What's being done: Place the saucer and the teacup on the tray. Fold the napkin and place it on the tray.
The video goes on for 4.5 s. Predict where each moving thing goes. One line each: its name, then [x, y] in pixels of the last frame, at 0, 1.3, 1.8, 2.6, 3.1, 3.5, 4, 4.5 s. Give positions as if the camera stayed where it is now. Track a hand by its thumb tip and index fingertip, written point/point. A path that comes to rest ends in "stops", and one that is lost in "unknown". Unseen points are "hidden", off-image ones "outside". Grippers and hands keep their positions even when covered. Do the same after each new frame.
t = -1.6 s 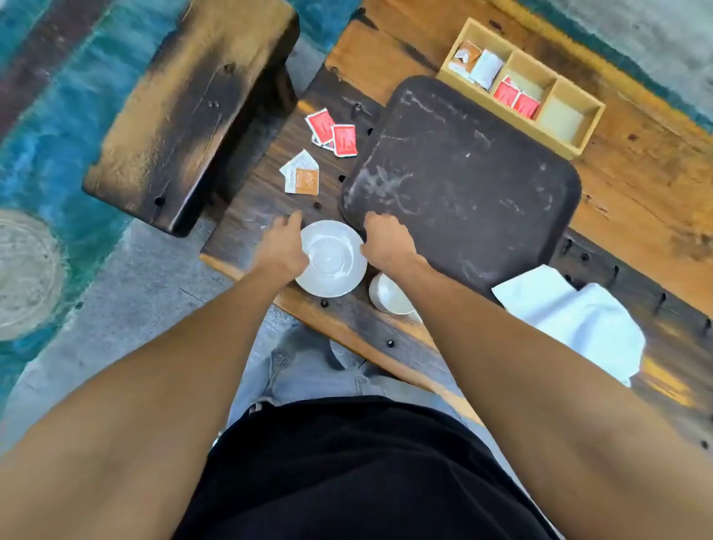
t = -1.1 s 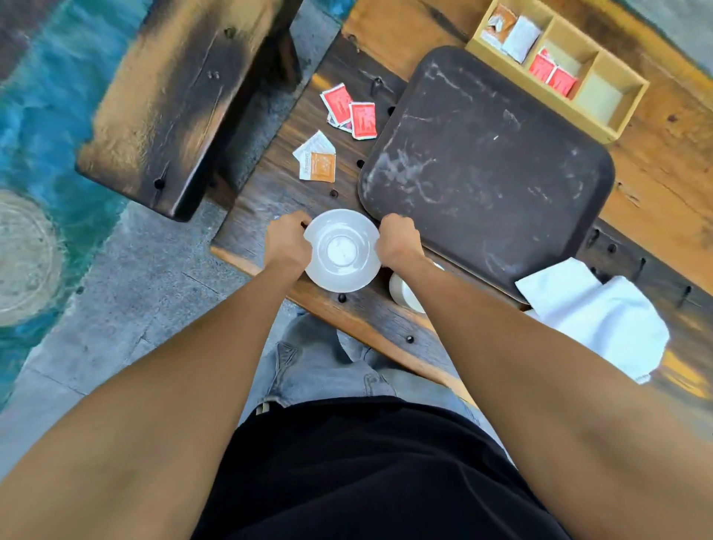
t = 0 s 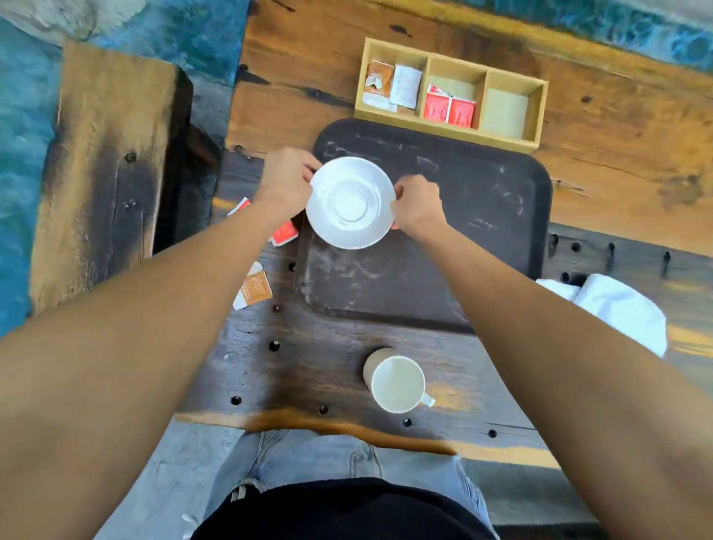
white saucer: [351, 203] [363, 171] stops
white teacup: [396, 381] [396, 381] [396, 381] [403, 315] [375, 157] [368, 153] [372, 155] [374, 157]
left hand: [292, 181]/[319, 176] [314, 242]/[324, 188] [304, 293]/[312, 252] [327, 292]/[332, 257] [328, 291]/[332, 257] [327, 291]/[330, 257] [326, 291]/[332, 256] [335, 301]/[334, 259]
right hand: [408, 206]/[396, 205] [419, 218]/[415, 216] [421, 340]/[422, 339] [431, 329]/[424, 315] [388, 177]/[391, 173] [383, 173]/[390, 169] [385, 167]/[400, 163] [437, 270]/[446, 252]

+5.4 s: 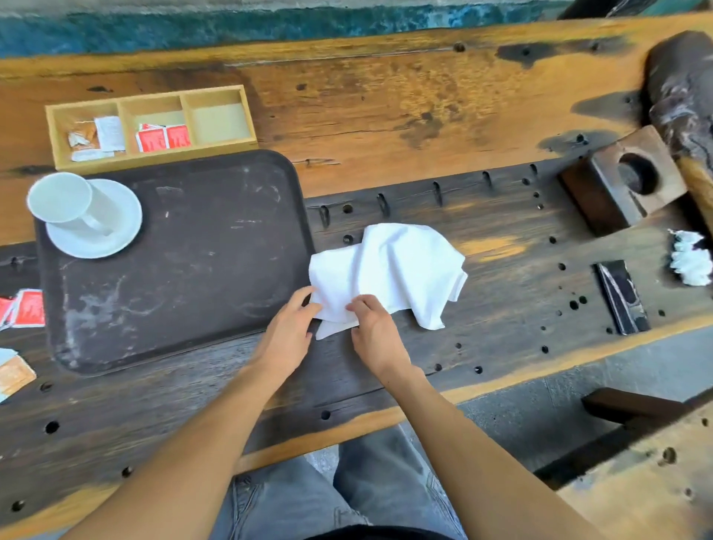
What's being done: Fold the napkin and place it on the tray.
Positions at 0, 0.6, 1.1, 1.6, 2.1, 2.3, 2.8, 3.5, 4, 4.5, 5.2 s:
white cloth napkin: [388, 273] [422, 228] outside outside outside outside [150, 90] [179, 178] [221, 203] [225, 191] [235, 196]
left hand: [300, 334]/[317, 310] [342, 179]/[344, 174] outside outside outside outside outside [44, 138]/[62, 139] [146, 268]/[141, 246] [152, 259]/[149, 253] [189, 274]/[179, 270]
right hand: [367, 327]/[352, 310] [391, 187]/[380, 177] [450, 49]/[440, 29] outside outside outside outside [417, 116]/[418, 115] [389, 248]/[393, 238] [381, 223]/[386, 222] [359, 249]/[367, 241]

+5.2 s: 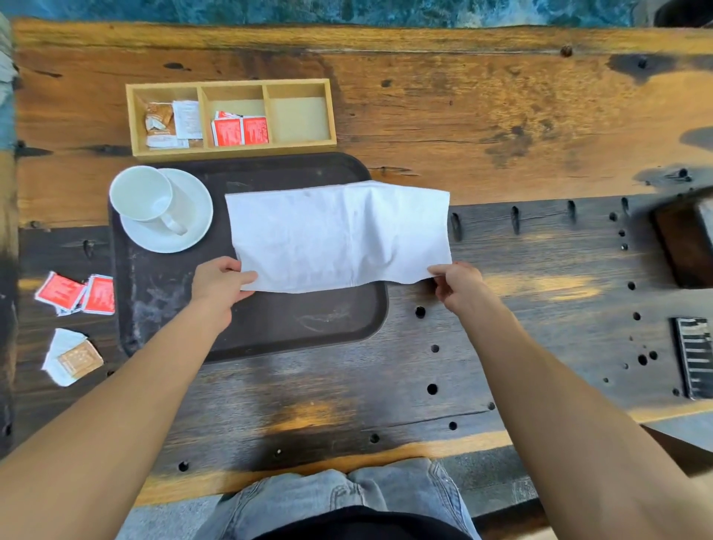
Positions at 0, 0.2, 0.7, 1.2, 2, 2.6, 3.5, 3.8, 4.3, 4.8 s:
white cloth napkin: [340, 237] [341, 238] [337, 235] [336, 230] [341, 310] [346, 307] [343, 298] [338, 279] [319, 185] [325, 278]
left hand: [254, 280]/[246, 276] [250, 286]/[249, 276] [212, 237]/[203, 231] [182, 238]/[177, 222] [221, 342]/[220, 341] [332, 261]/[338, 244] [322, 249]/[323, 247] [297, 220]/[297, 212] [244, 166]/[236, 152] [266, 333]/[264, 319]
right hand: [427, 273]/[438, 266] [434, 269]/[441, 262] [464, 231]/[467, 232] [494, 214]/[505, 197] [461, 318]/[464, 307] [387, 345]/[375, 358] [364, 330]/[366, 341] [391, 299]/[400, 307] [401, 154]/[396, 154] [370, 327]/[371, 324]

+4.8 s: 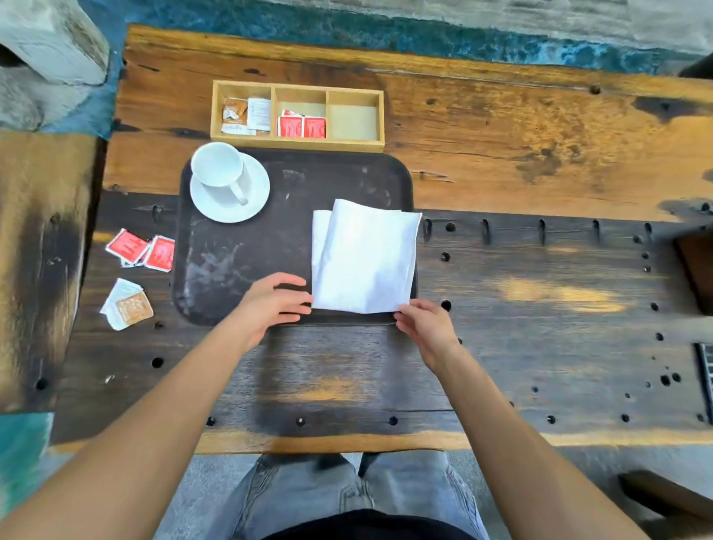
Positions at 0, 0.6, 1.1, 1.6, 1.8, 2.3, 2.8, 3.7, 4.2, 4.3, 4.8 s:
white cloth napkin: [364, 257] [361, 262] [357, 262] [353, 266] [355, 265] [357, 266] [360, 304] [359, 304] [351, 301] [350, 300] [342, 305]
left hand: [308, 298]/[305, 287] [315, 309]/[316, 302] [315, 312]/[318, 310] [308, 315]/[309, 314] [306, 309]/[305, 311] [324, 317]/[318, 318] [319, 357]/[311, 366] [318, 316]/[314, 309] [307, 307]/[302, 295] [308, 303]/[303, 292] [293, 313]/[292, 307]
right hand: [400, 309]/[401, 308] [379, 235]/[378, 229] [334, 206]/[334, 205] [348, 206]/[350, 200] [411, 266]/[421, 273] [405, 304]/[408, 307] [408, 338]/[416, 343] [402, 296]/[409, 284] [394, 302]/[402, 300] [400, 305]/[403, 304] [372, 299]/[385, 300]

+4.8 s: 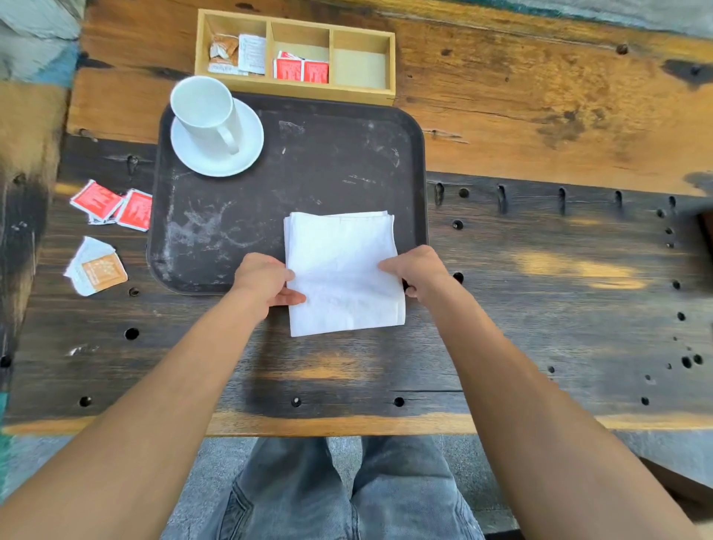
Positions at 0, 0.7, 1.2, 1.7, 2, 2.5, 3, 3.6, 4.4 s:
white cloth napkin: [344, 273] [359, 172] [344, 233] [338, 239] [337, 239] [345, 222] [322, 239] [315, 250] [336, 233]
left hand: [289, 280]/[288, 273] [303, 177]/[296, 178] [304, 246]/[295, 249] [279, 255]/[284, 259] [285, 232]/[280, 239] [298, 232]/[295, 217] [317, 204]/[318, 176] [295, 261]/[283, 240] [309, 212]/[313, 204]
right hand: [378, 267]/[393, 269] [415, 185]/[414, 181] [389, 230]/[387, 234] [391, 230]/[395, 238] [380, 237]/[400, 237] [384, 205]/[391, 201] [355, 236]/[339, 219] [339, 258]/[332, 245] [366, 250]/[373, 253]

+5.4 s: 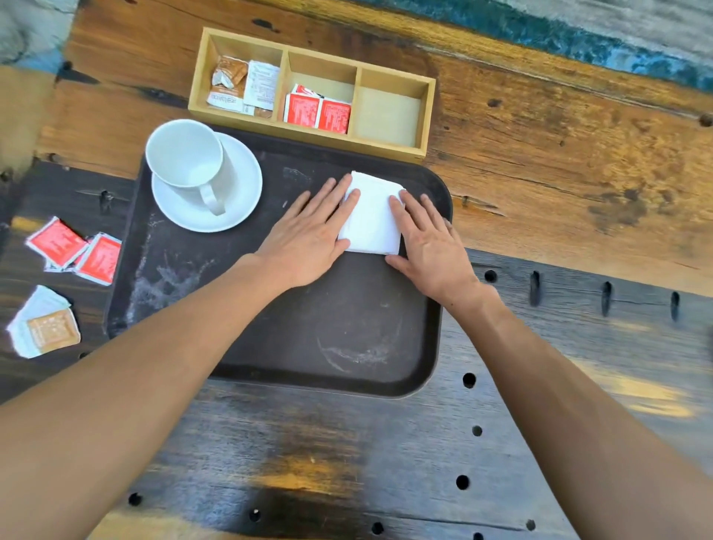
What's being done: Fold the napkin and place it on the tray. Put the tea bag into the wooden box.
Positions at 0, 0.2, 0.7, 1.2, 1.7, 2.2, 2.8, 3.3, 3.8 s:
bunch of red tea bags: [75, 251] [75, 251] [75, 251] [75, 251] [75, 251] [79, 266] [85, 267] [79, 135] [319, 93]
bunch of orange and white tea bags: [45, 323] [45, 323] [45, 323] [45, 323] [52, 321] [64, 319] [40, 322] [19, 204] [213, 71]
left hand: [345, 235]/[352, 184] [345, 239]/[352, 191] [297, 300]/[306, 258] [73, 347]/[86, 326] [23, 343]/[13, 322] [54, 326]/[29, 296] [36, 325]/[13, 314] [19, 205]/outside [202, 67]/[196, 40]
right hand: [387, 255]/[397, 195] [389, 245]/[398, 199] [349, 259]/[350, 220] [135, 294]/[129, 269] [95, 261]/outside [100, 274]/[44, 253] [75, 271]/[67, 256] [63, 136]/[68, 118] [328, 85]/[325, 76]

